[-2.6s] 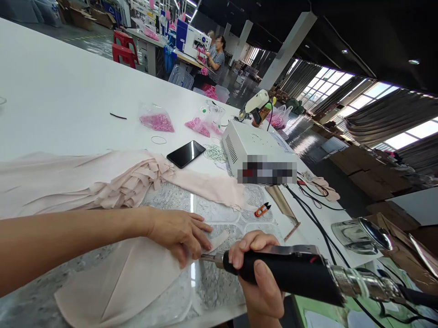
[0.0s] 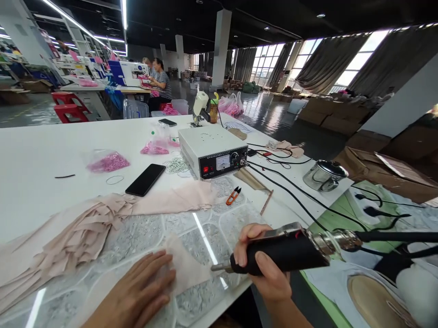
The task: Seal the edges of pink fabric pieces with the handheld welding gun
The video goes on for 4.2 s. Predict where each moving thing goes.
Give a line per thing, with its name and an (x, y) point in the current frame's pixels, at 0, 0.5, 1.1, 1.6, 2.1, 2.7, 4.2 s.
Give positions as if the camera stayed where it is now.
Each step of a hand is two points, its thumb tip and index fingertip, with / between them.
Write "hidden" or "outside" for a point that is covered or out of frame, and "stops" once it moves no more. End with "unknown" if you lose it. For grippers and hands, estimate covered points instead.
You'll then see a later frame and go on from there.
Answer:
black handheld welding gun: (281, 252) (252, 231) (231, 220) (227, 220) (229, 222) (224, 225) (218, 222)
pale pink fabric piece: (154, 276) (166, 276) (179, 276) (181, 273) (183, 273) (180, 276) (179, 277)
right hand: (258, 250)/(250, 238) (242, 227)/(235, 224) (219, 214)/(216, 213) (215, 217)/(211, 214) (214, 220)/(211, 215) (205, 223)/(206, 216) (201, 220)/(202, 217)

